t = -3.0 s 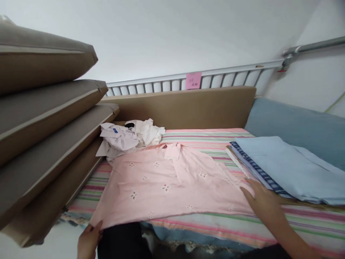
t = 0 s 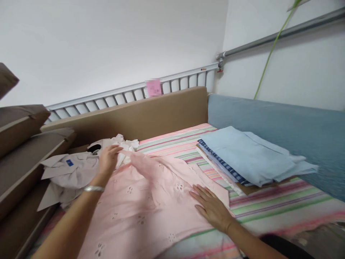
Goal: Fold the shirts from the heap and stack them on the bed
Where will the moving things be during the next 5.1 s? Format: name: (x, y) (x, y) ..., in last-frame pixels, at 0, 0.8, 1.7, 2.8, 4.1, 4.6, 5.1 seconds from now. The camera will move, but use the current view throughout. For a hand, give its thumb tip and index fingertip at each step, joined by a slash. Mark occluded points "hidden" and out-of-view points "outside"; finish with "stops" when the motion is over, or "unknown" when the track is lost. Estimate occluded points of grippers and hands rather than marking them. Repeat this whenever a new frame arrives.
pink eyelet shirt: (148, 201) (145, 212) (139, 214) (148, 216) (127, 205) (118, 203) (113, 199)
right hand: (197, 206)/(190, 193) (197, 207)/(191, 195) (200, 204)/(195, 198) (205, 214)/(203, 216) (140, 187)/(140, 185) (89, 198)/(84, 202) unknown

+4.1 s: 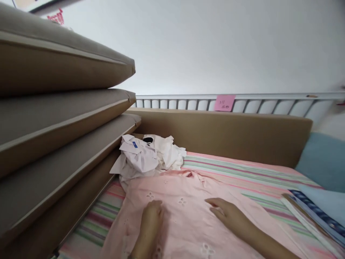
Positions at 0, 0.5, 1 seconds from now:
pink eyelet shirt: (186, 216) (171, 206) (165, 198)
left hand: (160, 208)/(162, 203) (167, 212)/(169, 211) (166, 213)/(168, 211)
right hand: (211, 206)/(205, 202) (138, 181)/(133, 182) unknown

